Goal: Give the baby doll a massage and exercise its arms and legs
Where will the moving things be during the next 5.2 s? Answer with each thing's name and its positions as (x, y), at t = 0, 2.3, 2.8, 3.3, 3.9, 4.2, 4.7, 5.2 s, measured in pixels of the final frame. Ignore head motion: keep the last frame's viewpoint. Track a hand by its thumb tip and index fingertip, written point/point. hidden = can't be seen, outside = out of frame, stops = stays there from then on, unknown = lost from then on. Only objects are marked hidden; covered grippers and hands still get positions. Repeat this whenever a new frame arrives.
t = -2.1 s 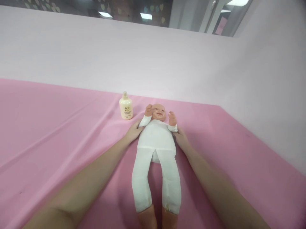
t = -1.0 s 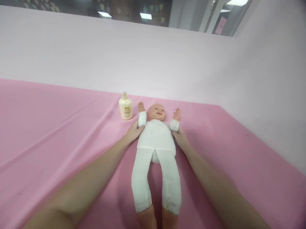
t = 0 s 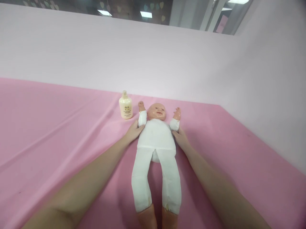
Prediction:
left hand: (145, 125)/(144, 121) (144, 126)/(146, 120) (144, 124)/(143, 119) (144, 125)/(149, 118) (144, 126)/(149, 118) (144, 126)/(148, 117) (143, 127)/(146, 118) (144, 125)/(145, 122)

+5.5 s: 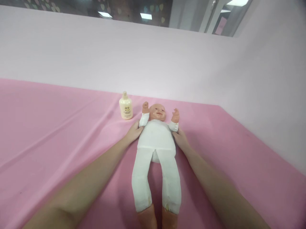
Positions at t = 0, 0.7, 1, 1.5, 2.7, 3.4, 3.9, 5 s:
left hand: (144, 126)/(145, 123) (143, 123)/(142, 119) (144, 124)/(142, 116) (145, 125)/(146, 116) (145, 125)/(144, 120) (145, 125)/(144, 121) (145, 125)/(144, 121) (142, 122)/(140, 117)

